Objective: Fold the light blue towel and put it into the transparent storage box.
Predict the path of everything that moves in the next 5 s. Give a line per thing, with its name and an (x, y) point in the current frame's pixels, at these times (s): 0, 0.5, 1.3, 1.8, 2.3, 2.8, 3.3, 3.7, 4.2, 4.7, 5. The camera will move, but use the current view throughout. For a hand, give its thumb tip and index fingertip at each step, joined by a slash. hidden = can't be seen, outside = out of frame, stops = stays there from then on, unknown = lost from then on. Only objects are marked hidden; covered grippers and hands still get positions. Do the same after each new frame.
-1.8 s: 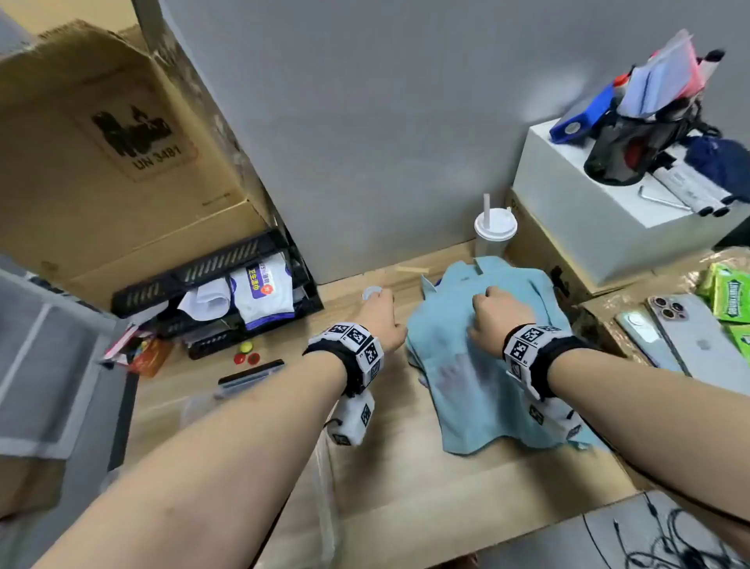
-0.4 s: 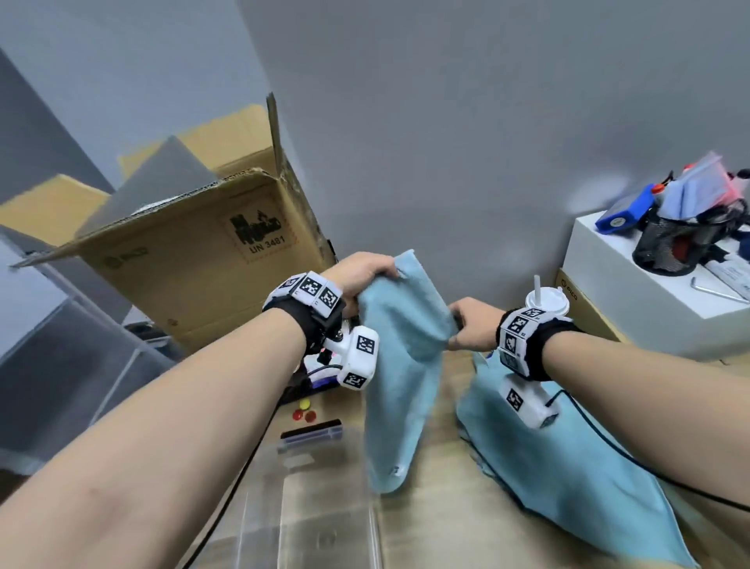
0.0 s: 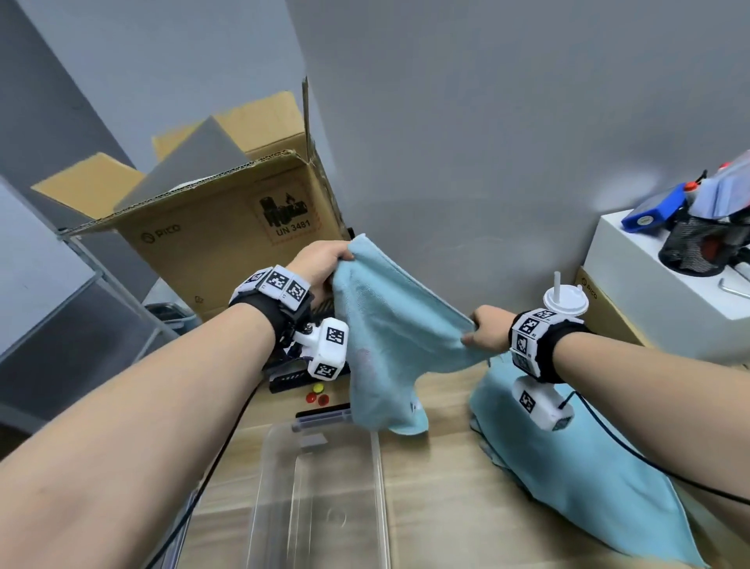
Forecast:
light blue towel: (393, 334) (422, 340) (439, 358) (432, 355) (441, 351) (439, 345) (450, 376) (448, 373) (440, 325) (415, 314) (394, 325)
left hand: (352, 266)/(350, 259) (395, 286)/(398, 294) (439, 286)/(442, 288) (427, 307)/(426, 289) (411, 306)/(391, 317) (409, 312)/(415, 289) (430, 303)/(426, 307) (421, 274)/(430, 272) (432, 257)/(432, 251) (374, 236)/(380, 249) (331, 244)/(331, 261)
right hand: (465, 341)/(472, 346) (454, 293)/(452, 301) (456, 281)/(438, 282) (480, 283)/(470, 282) (484, 280)/(472, 277) (487, 274)/(473, 273) (461, 288)/(454, 269) (447, 319)/(430, 309) (427, 338)/(437, 318) (475, 338)/(471, 337) (473, 354)/(474, 364)

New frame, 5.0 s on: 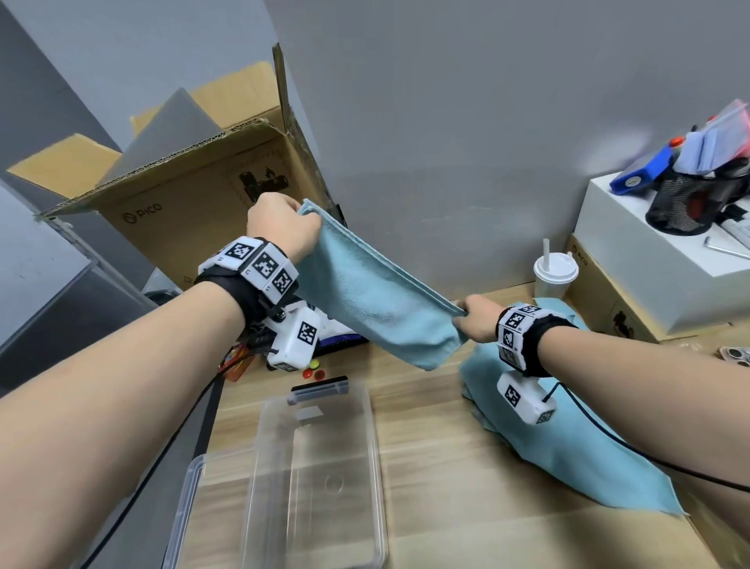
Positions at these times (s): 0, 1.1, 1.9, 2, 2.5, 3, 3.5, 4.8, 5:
light blue towel: (375, 293) (355, 316) (377, 329) (380, 333) (388, 322) (395, 329) (374, 331) (399, 279) (402, 278)
left hand: (309, 215)/(310, 233) (261, 279)/(248, 283) (298, 290)/(288, 295) (320, 292)/(318, 297) (377, 289)/(378, 289) (378, 312)/(392, 291) (383, 291)/(372, 296) (374, 230)/(363, 239) (376, 229)/(366, 238)
right hand: (458, 322)/(459, 331) (444, 295)/(446, 296) (460, 278)/(474, 266) (447, 276)/(461, 266) (389, 278)/(393, 279) (397, 297)/(380, 290) (376, 335)/(391, 321) (408, 302)/(387, 311) (402, 299)/(381, 306)

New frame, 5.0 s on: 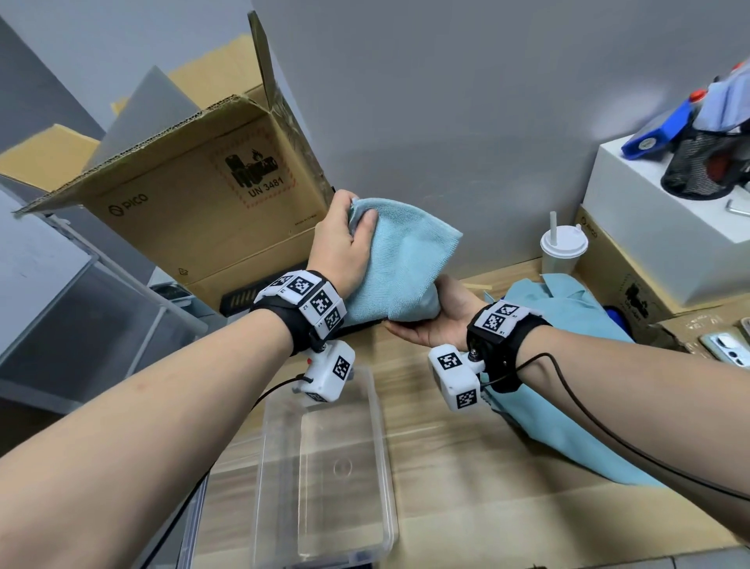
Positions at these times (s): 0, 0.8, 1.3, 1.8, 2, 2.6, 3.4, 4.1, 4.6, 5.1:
light blue towel: (401, 260) (388, 263) (390, 281) (391, 336) (390, 332) (424, 358) (409, 344) (396, 355) (409, 361) (419, 357)
left hand: (370, 209)/(360, 219) (356, 210)/(347, 219) (358, 238)/(366, 240) (332, 363)/(328, 359) (347, 379)/(346, 363) (403, 356)/(400, 344) (368, 331)/(357, 334) (370, 327)/(383, 319) (370, 336)/(381, 323) (370, 325)/(373, 331)
right hand: (402, 282)/(380, 290) (428, 302)/(420, 301) (419, 311)/(404, 299) (432, 329)/(437, 324) (437, 320)/(429, 315) (433, 326)/(422, 329) (432, 335)/(448, 328) (439, 340)/(442, 338) (431, 326)/(438, 325) (428, 297)/(437, 292)

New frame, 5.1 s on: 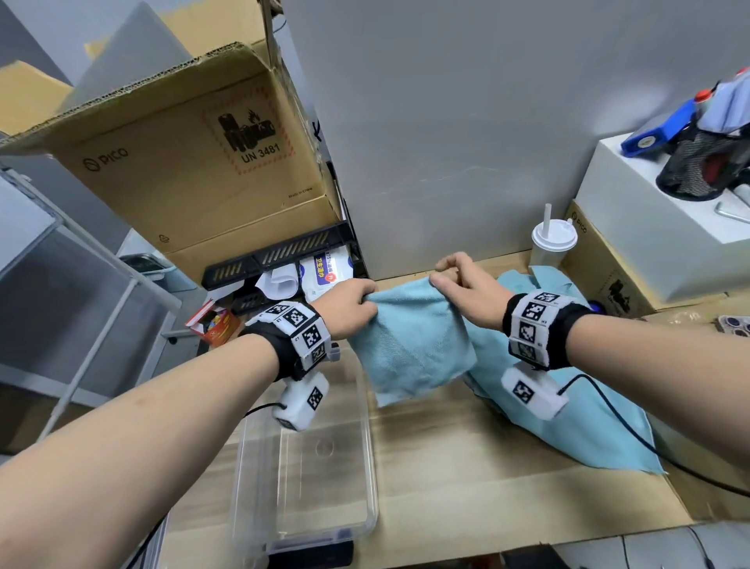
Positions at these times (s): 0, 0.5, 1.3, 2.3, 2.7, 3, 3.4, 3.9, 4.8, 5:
light blue towel: (414, 339) (417, 339) (435, 336) (440, 328) (417, 320) (425, 326) (427, 297) (420, 280) (406, 302) (390, 309)
left hand: (365, 305)/(368, 311) (368, 324)/(368, 320) (399, 285)/(391, 292) (391, 277)/(388, 280) (409, 266)/(399, 272) (416, 277)/(408, 268) (389, 300)/(389, 291) (384, 278)/(396, 278) (373, 292)/(375, 287) (364, 324)/(352, 284)
right hand: (427, 279)/(435, 274) (419, 299)/(419, 294) (410, 296)/(415, 295) (419, 296)/(430, 295) (421, 305)/(419, 298) (423, 307)/(419, 300) (439, 272)/(426, 268) (442, 257)/(427, 258) (444, 277)/(431, 282) (418, 320)/(415, 272)

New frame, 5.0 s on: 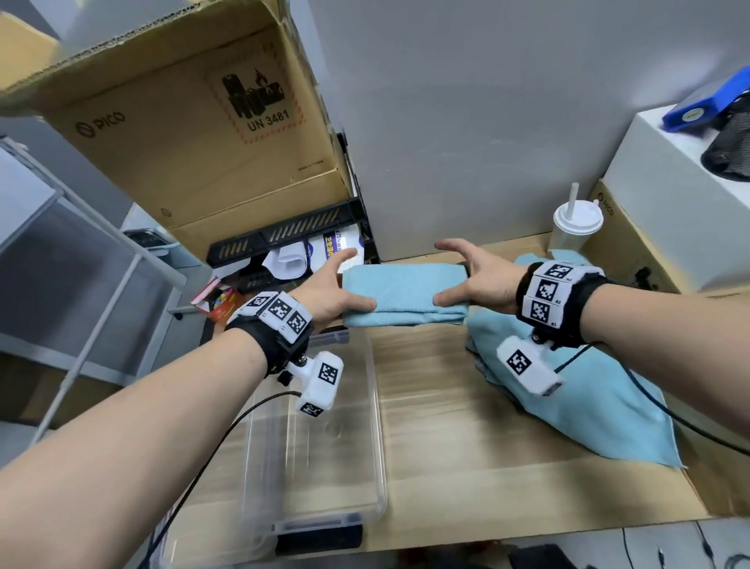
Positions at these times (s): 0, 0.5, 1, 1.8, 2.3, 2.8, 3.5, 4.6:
light blue towel: (404, 293) (306, 417) (324, 489) (324, 493) (322, 495) (324, 484) stops
left hand: (376, 309)/(364, 266) (285, 436)/(291, 389) (297, 502)/(298, 484) (287, 483)/(297, 470) (292, 466)/(299, 458) (306, 416)/(303, 414) (447, 349)/(442, 336) (464, 318)/(453, 298)
right hand: (434, 305)/(431, 254) (333, 420)/(325, 391) (349, 478)/(350, 472) (345, 466)/(350, 470) (336, 459)/(332, 457) (326, 403)/(330, 404) (542, 337)/(554, 327) (520, 289)/(527, 276)

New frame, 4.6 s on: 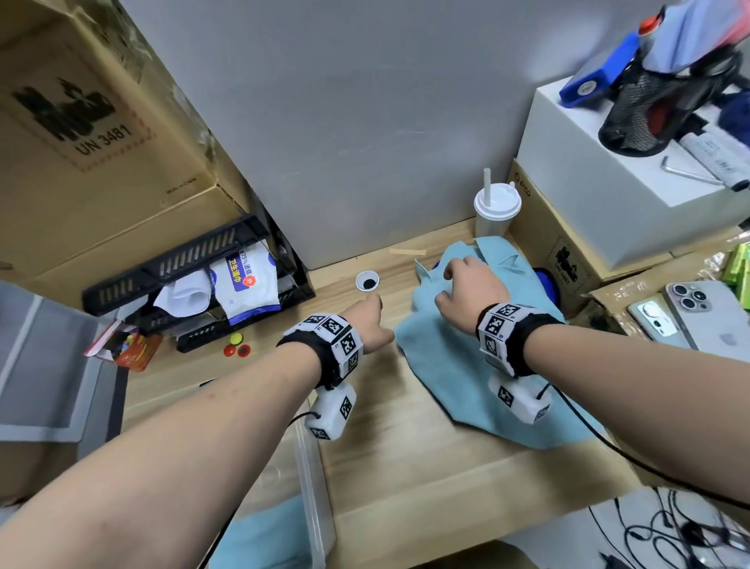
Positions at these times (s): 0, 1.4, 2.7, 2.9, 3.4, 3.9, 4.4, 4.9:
light blue towel: (486, 352) (482, 347) (305, 279) (303, 295) (327, 315) (316, 294) (318, 302) (328, 307)
left hand: (389, 331)/(377, 309) (382, 311)/(383, 275) (184, 222)/(175, 248) (254, 233)/(239, 252) (290, 217)/(282, 245) (261, 185)/(292, 229) (260, 217)/(254, 225) (240, 271)/(233, 285)
right hand: (442, 292)/(448, 275) (425, 270)/(419, 270) (386, 215)/(408, 230) (337, 218)/(350, 227) (284, 214)/(297, 234) (271, 231)/(294, 228) (300, 233)/(311, 225) (325, 235)/(327, 224)

